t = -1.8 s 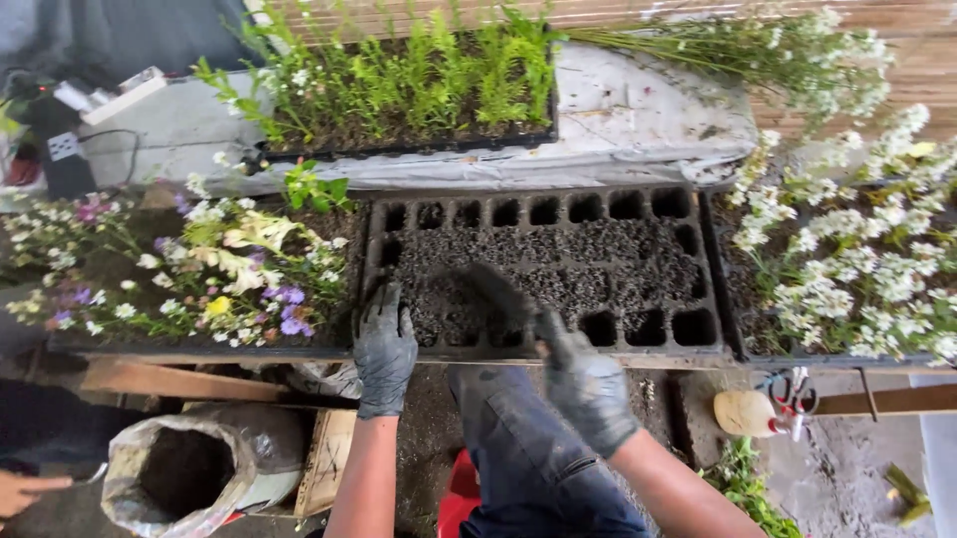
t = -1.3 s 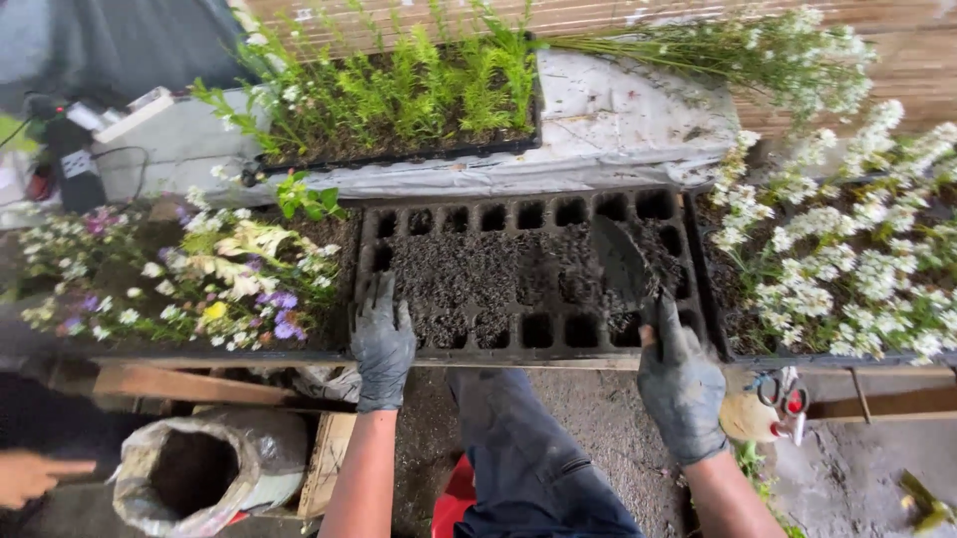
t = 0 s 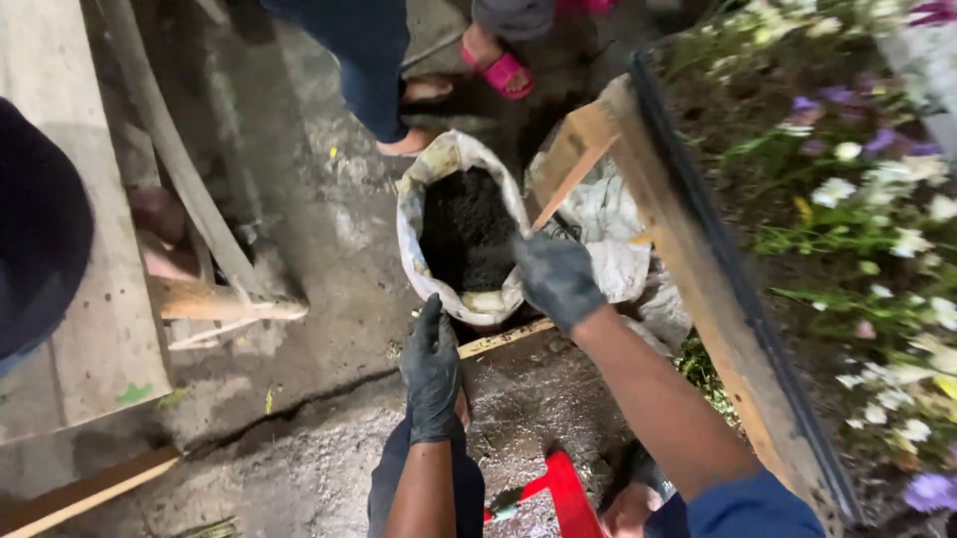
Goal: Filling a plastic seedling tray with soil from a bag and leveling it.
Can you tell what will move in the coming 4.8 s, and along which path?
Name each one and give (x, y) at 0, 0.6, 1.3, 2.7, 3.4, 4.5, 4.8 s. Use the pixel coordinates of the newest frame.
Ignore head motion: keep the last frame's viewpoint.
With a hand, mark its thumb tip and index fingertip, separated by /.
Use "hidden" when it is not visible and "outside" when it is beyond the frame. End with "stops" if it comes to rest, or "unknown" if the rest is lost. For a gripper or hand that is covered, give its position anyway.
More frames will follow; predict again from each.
small garden trowel: (511, 239) (476, 199) (497, 235) (480, 256) (510, 296) outside outside
left hand: (444, 321)/(435, 294) (470, 320)/(464, 298) (471, 249)/(464, 232) (432, 237)/(431, 219) (463, 254)/(448, 240) outside outside
right hand: (534, 242)/(543, 244) (501, 211)/(492, 191) (501, 260)/(512, 240) (478, 279)/(485, 277) (519, 318)/(528, 310) outside outside

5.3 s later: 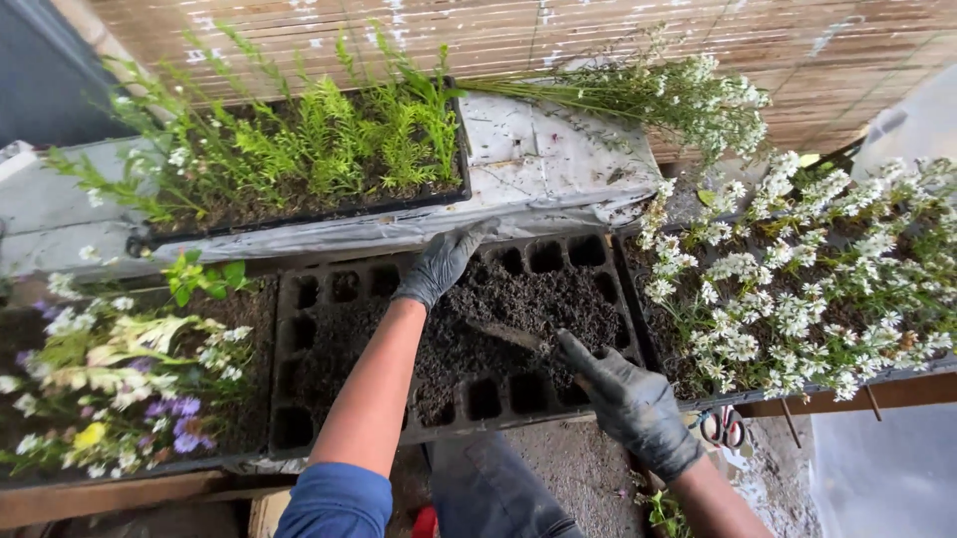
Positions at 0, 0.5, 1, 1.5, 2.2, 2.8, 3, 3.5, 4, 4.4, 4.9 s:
small garden trowel: (520, 339) (557, 294) (607, 293) (490, 349) (576, 288) (621, 276) (617, 273) (604, 273) (455, 333) (545, 282) (603, 273)
left hand: (461, 240)/(496, 222) (524, 232)/(532, 235) (562, 224)/(578, 209) (511, 208)/(517, 220) (544, 222)/(557, 221) (586, 224)/(600, 204) (591, 217)/(607, 202) (561, 213)/(580, 201) (443, 201)/(487, 213) (514, 214)/(534, 216) (581, 214)/(597, 203)
right hand: (588, 368)/(559, 347) (586, 337)/(594, 300) (633, 347)/(643, 307) (562, 377)/(539, 349) (603, 341)/(614, 303) (631, 339)/(658, 301) (623, 331)/(643, 294) (614, 329)/(634, 290) (519, 366)/(487, 336) (562, 338)/(575, 302) (607, 327)/(630, 290)

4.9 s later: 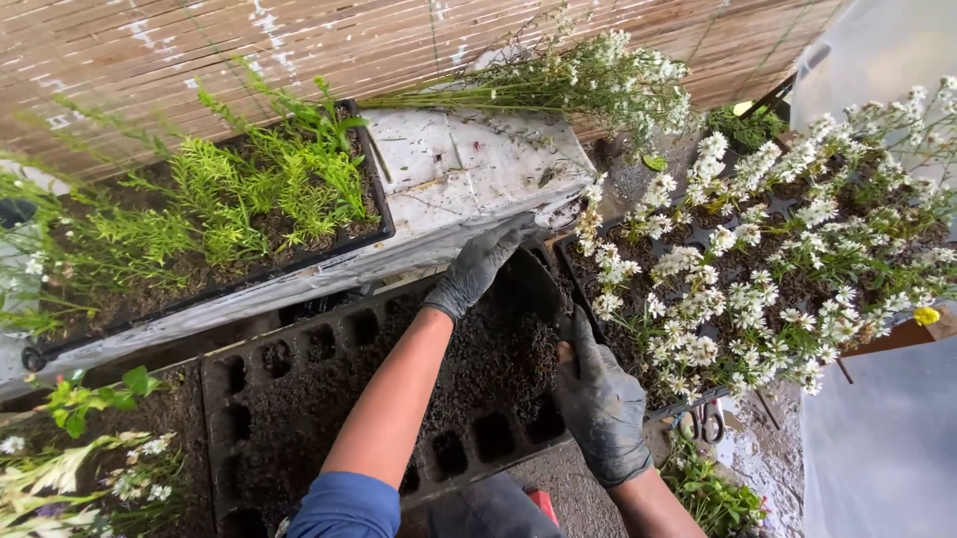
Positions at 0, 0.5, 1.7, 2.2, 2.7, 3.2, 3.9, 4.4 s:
small garden trowel: (549, 294) (528, 306) (589, 304) (578, 302) (527, 344) (388, 394) (317, 452) outside
left hand: (514, 234)/(532, 213) (470, 194)/(524, 194) (517, 236)/(530, 217) (524, 245)/(537, 222) (452, 287)/(463, 262) (280, 409)/(272, 381) (295, 512)/(237, 496) outside
right hand: (564, 350)/(579, 311) (550, 366)/(569, 323) (605, 353)/(630, 314) (596, 362)/(611, 322) (550, 409)/(560, 368) (425, 441)/(425, 401) (384, 481)/(364, 446) (373, 522)/(314, 535)

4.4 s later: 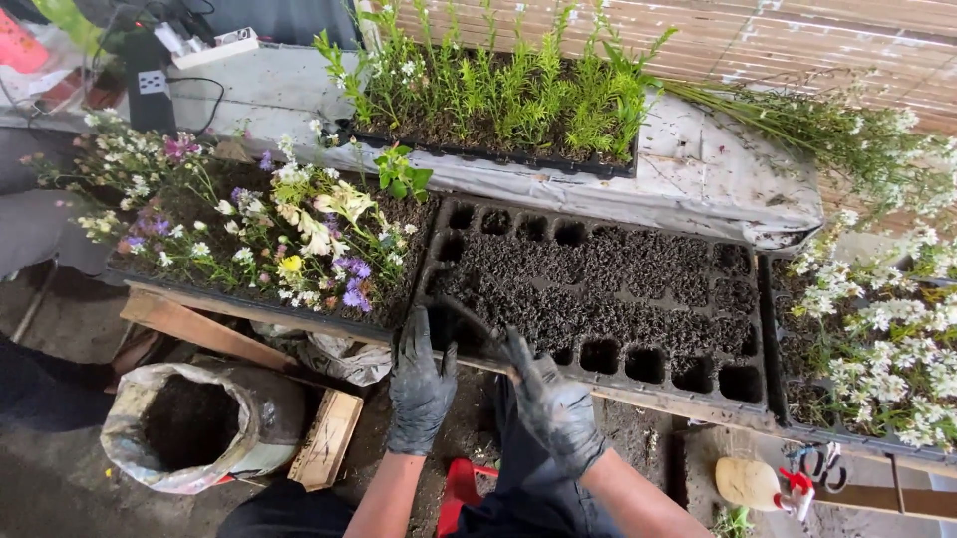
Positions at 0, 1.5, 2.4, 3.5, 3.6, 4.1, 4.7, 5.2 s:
small garden trowel: (476, 326) (481, 302) (497, 283) (633, 318) (625, 325) (627, 267) (532, 248) (618, 266)
left hand: (455, 346)/(421, 312) (429, 372)/(425, 338) (472, 280)/(453, 249) (605, 333)/(604, 284) (596, 334)/(588, 278) (504, 273)/(479, 236) (482, 266)/(465, 230) (508, 291)/(489, 245)
right hand: (543, 359)/(507, 337) (500, 347)/(508, 328) (517, 327)/(523, 299) (666, 356)/(672, 329) (662, 371)/(670, 339) (636, 301)/(638, 296) (561, 283)/(561, 243) (645, 311)/(654, 278)

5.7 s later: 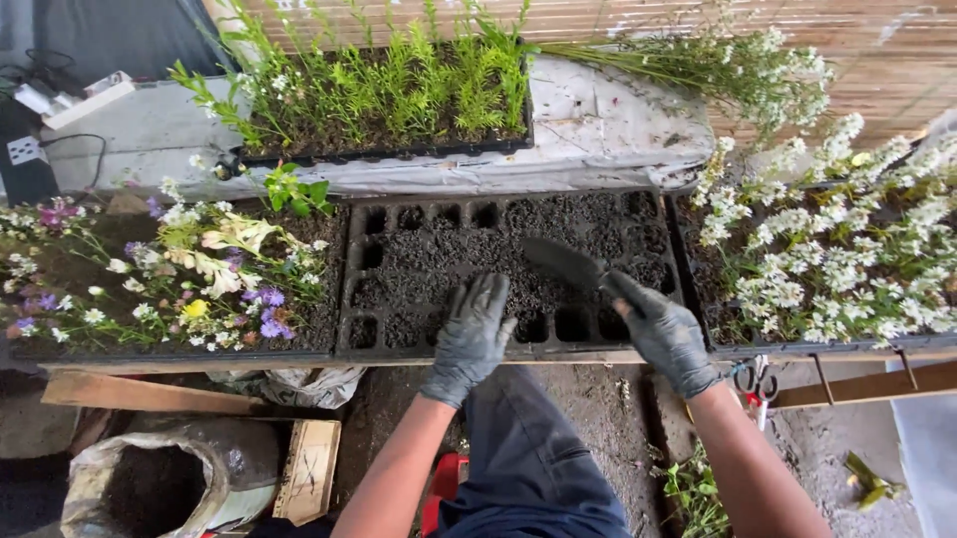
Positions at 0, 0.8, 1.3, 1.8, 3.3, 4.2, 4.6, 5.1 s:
small garden trowel: (576, 267) (591, 243) (366, 421) (181, 460) (203, 444) (202, 480) (197, 489) (166, 481)
left hand: (515, 318)/(505, 275) (546, 367)/(543, 326) (375, 455)/(369, 444) (209, 526)/(183, 519) (178, 518)/(184, 536) (167, 524)/(188, 530) (156, 533)/outside (111, 536)/outside
right hand: (612, 309)/(615, 280) (620, 289)/(626, 256) (417, 437)/(415, 446) (232, 455)/(217, 448) (221, 459)/(222, 434) (198, 501)/(225, 499) (204, 484)/(226, 480) (175, 483)/(204, 482)

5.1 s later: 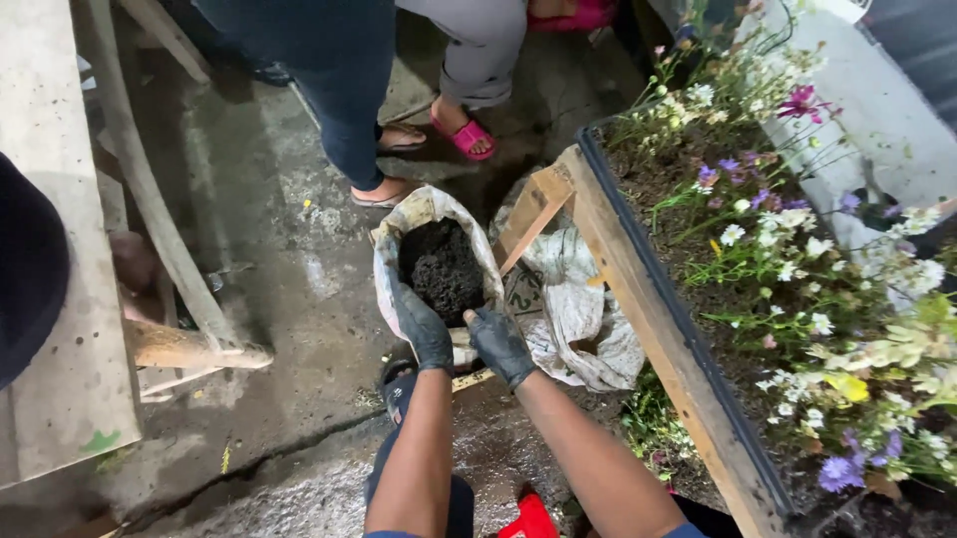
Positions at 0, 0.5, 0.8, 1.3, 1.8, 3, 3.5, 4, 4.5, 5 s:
small garden trowel: (456, 296) (459, 311) (551, 387) outside outside outside outside outside outside outside
left hand: (402, 286)/(389, 270) (424, 291)/(403, 286) (501, 354)/(490, 330) outside outside outside outside outside outside outside/(927, 533)
right hand: (463, 311)/(465, 328) (474, 339)/(475, 341) (559, 418)/(556, 402) outside outside outside outside outside outside outside

